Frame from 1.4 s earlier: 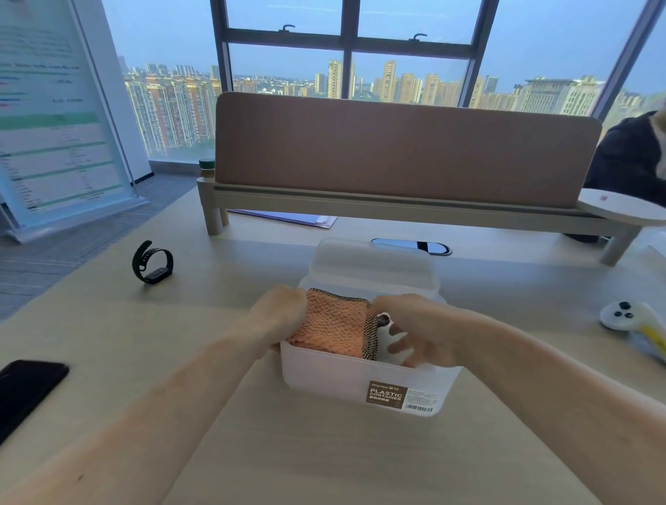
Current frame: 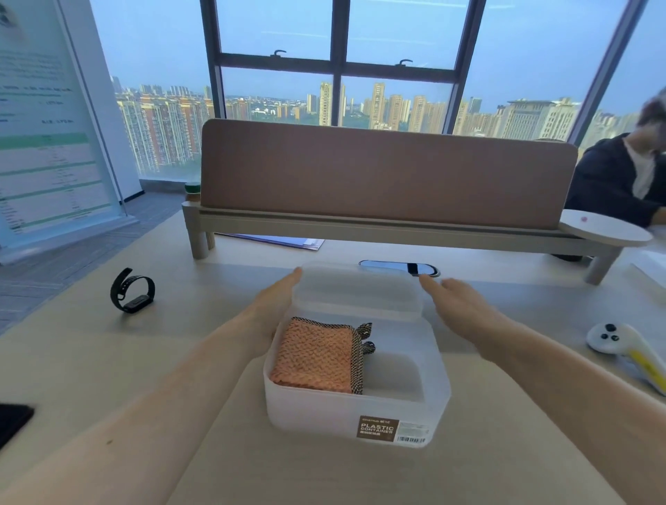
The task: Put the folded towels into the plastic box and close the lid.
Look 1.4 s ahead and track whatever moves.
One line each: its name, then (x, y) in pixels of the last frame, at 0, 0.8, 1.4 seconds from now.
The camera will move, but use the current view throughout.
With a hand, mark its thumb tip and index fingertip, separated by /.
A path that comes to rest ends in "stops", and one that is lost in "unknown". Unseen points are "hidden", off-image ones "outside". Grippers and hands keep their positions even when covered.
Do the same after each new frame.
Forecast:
translucent plastic box lid: (359, 291) (361, 322) (358, 343)
left hand: (308, 263)/(316, 297) (258, 298)/(298, 296) (290, 359)/(300, 319)
right hand: (419, 275)/(423, 303) (464, 303)/(422, 303) (423, 358)/(425, 315)

